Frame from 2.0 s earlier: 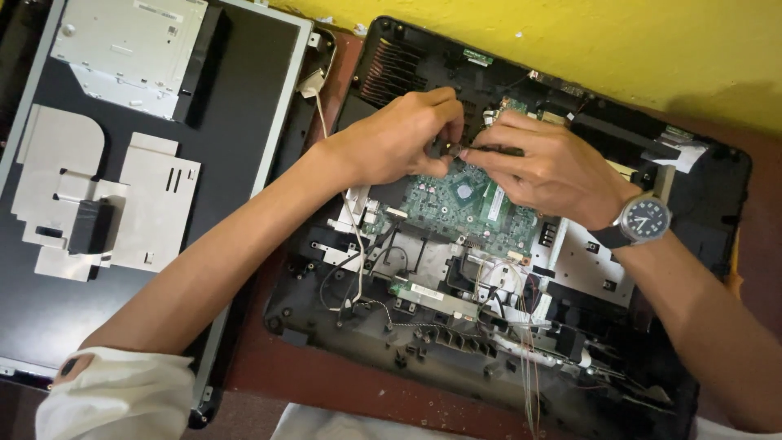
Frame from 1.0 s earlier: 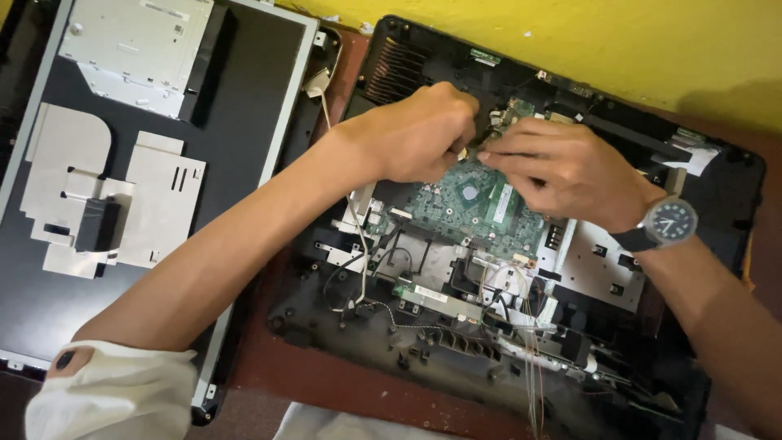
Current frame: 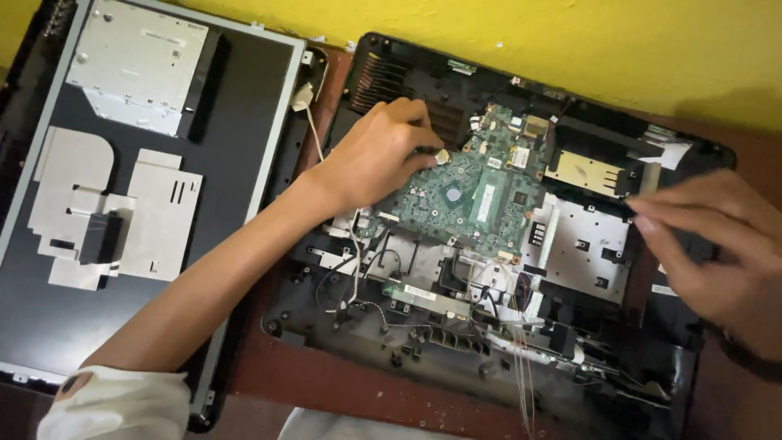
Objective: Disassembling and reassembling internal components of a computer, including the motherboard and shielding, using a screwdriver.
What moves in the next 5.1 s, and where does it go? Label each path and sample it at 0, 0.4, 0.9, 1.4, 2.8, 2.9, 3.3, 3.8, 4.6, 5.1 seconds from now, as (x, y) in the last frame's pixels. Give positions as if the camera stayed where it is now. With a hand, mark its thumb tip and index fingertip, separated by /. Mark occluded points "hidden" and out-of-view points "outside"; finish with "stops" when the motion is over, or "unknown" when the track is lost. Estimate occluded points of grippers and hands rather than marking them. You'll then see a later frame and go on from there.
silver optical drive with black bezel: (144, 67) (144, 67) (144, 67) (157, 65) (468, 204) (470, 204) (457, 225) (347, 160) (161, 70) (146, 75)
long metal-shaft screwdriver: (648, 204) (680, 235) (727, 272) (713, 271) outside stops
left hand: (431, 164)/(438, 145) (432, 161)/(439, 161) (96, 106)/(20, 15) (210, 114)/(41, 14) (486, 295)/(397, 126) (495, 292)/(404, 125) (434, 160)/(430, 118) (414, 242)/(249, 53) (231, 105)/outside (182, 102)/(53, 25)
right hand: (634, 212)/(631, 203) (669, 237)/(663, 235) (715, 277)/(715, 268) (702, 270)/(698, 262) (506, 246)/(505, 247) (512, 245)/(523, 257) (514, 252)/(501, 228) (391, 194)/(378, 177) (616, 227)/(608, 174) unknown

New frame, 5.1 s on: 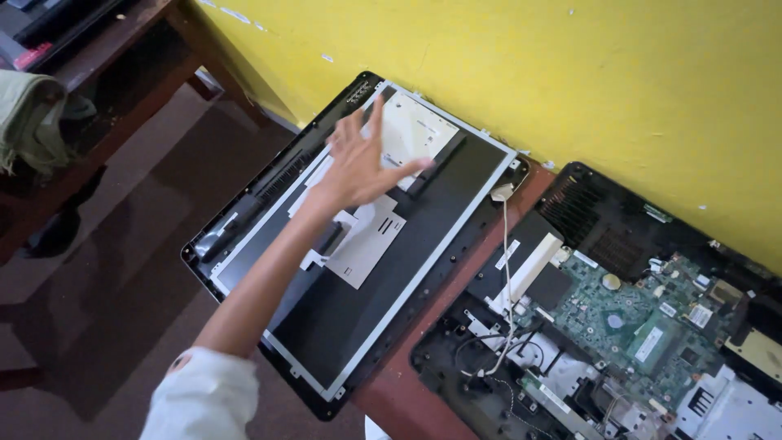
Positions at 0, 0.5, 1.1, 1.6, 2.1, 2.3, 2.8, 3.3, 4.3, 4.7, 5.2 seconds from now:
flat metal shield plate with black pad: (352, 229) (326, 231) (709, 327) outside (651, 295) (660, 297) (683, 311) (673, 312) (657, 296) stops
left hand: (428, 166)/(373, 98) (323, 255)/(304, 253) (710, 402)/(661, 360) (546, 281)/(550, 272) (533, 292)/(567, 273) (539, 293)/(590, 259) (562, 293)/(611, 264) (583, 304)/(617, 282) (568, 283)/(609, 269) (569, 299)/(614, 276) (567, 315)/(614, 277)

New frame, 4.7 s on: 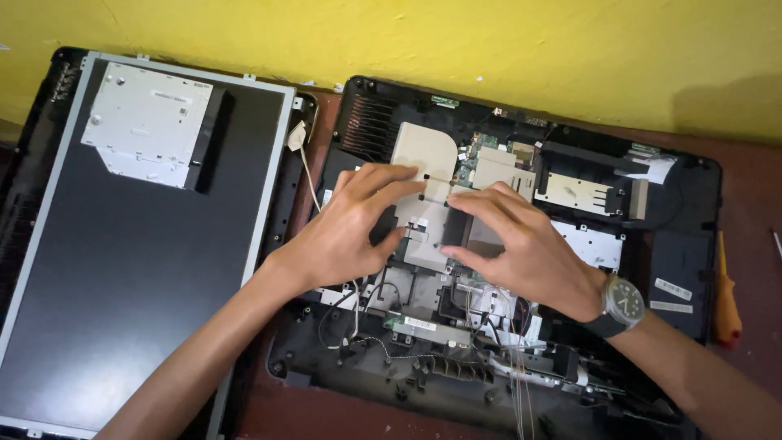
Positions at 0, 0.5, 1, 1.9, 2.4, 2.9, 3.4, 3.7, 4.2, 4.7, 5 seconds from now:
orange screwdriver with red cap: (726, 303) (726, 303) (726, 303) (726, 303) (726, 303) (726, 303) (726, 303) (646, 273) (548, 235) (492, 225) (492, 220)
left hand: (397, 231)/(423, 190) (403, 247)/(424, 191) (407, 253)/(424, 190) (418, 263)/(432, 184) (419, 257)/(436, 186) (423, 244)/(436, 181) (410, 241)/(450, 227) (423, 251)/(447, 235) (419, 256)/(435, 235) stops
right hand: (448, 248)/(445, 204) (446, 245)/(441, 200) (445, 248)/(439, 199) (489, 257)/(487, 201) (489, 258)/(486, 208) (497, 261)/(490, 204) (720, 308)/(740, 293) unknown

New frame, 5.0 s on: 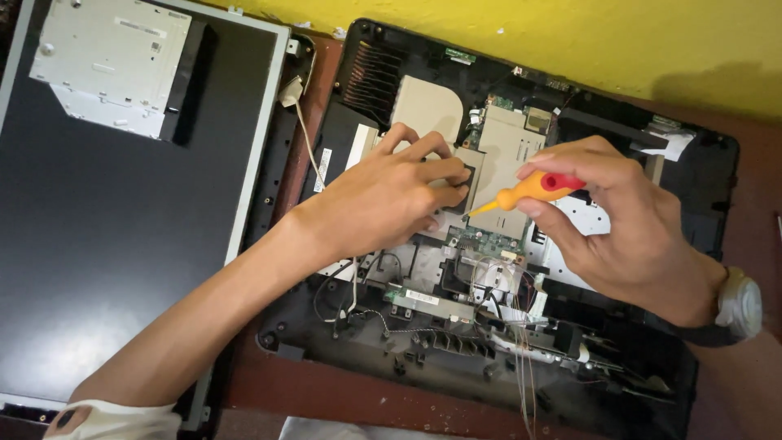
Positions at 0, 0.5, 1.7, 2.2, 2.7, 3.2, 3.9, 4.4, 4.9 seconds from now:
orange screwdriver with red cap: (532, 191) (533, 192) (523, 201) (505, 215) (499, 223) (502, 224) (529, 206) (512, 229) (505, 224)
right hand: (519, 211)/(542, 163) (517, 213)/(538, 162) (504, 209)/(494, 151) (486, 225)/(479, 170) (497, 242)/(467, 180) (504, 229)/(503, 202) (480, 222)/(503, 171) (456, 255)/(520, 208) (472, 241)/(509, 196)

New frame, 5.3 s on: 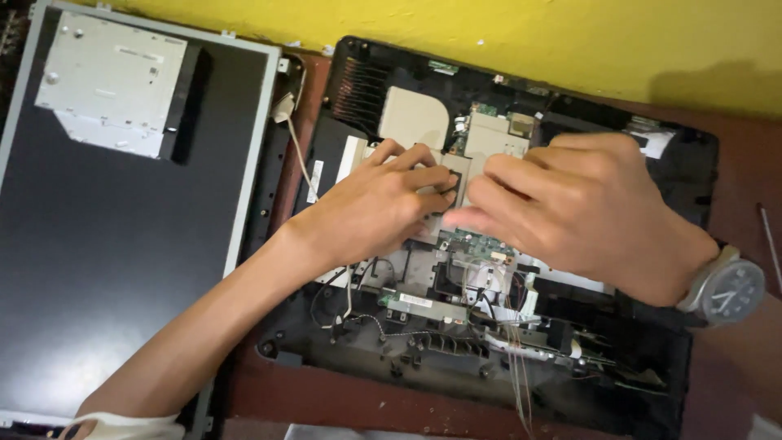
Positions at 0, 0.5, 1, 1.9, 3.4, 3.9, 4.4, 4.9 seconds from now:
orange screwdriver with red cap: (471, 217) (464, 220) (463, 218) (457, 204) hidden (442, 217) stops
right hand: (445, 231)/(503, 201) (505, 208)/(473, 207) (502, 216)/(476, 214) (499, 191)/(468, 185) (432, 224)/(493, 197) (418, 245)/(475, 219) (422, 219)/(473, 207) (433, 239)/(440, 210)

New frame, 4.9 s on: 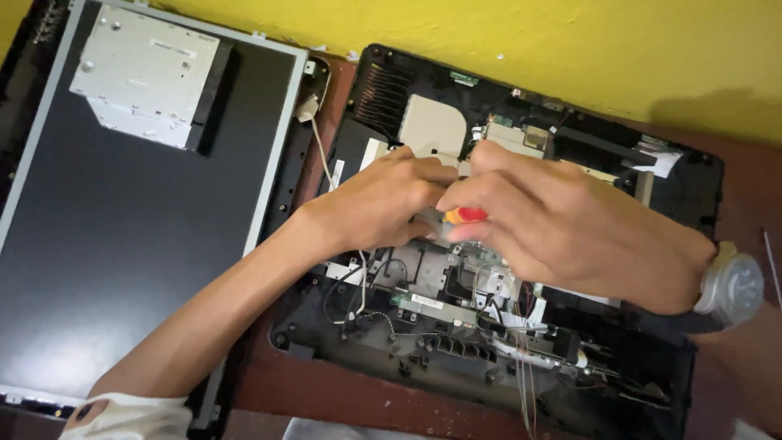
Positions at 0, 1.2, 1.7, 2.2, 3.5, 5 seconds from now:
orange screwdriver with red cap: (464, 215) hidden (465, 206) (457, 218) (534, 104) (536, 116)
left hand: (429, 228)/(443, 219) (430, 225)/(445, 218) (432, 240)/(446, 223) (430, 236)/(452, 211) (442, 208)/(466, 188) (449, 214)/(468, 198)
right hand: (452, 235)/(461, 207) (438, 235)/(473, 206) (456, 215)/(485, 195) (462, 232)/(451, 206) (527, 123)/(534, 77) (543, 138)/(530, 91)

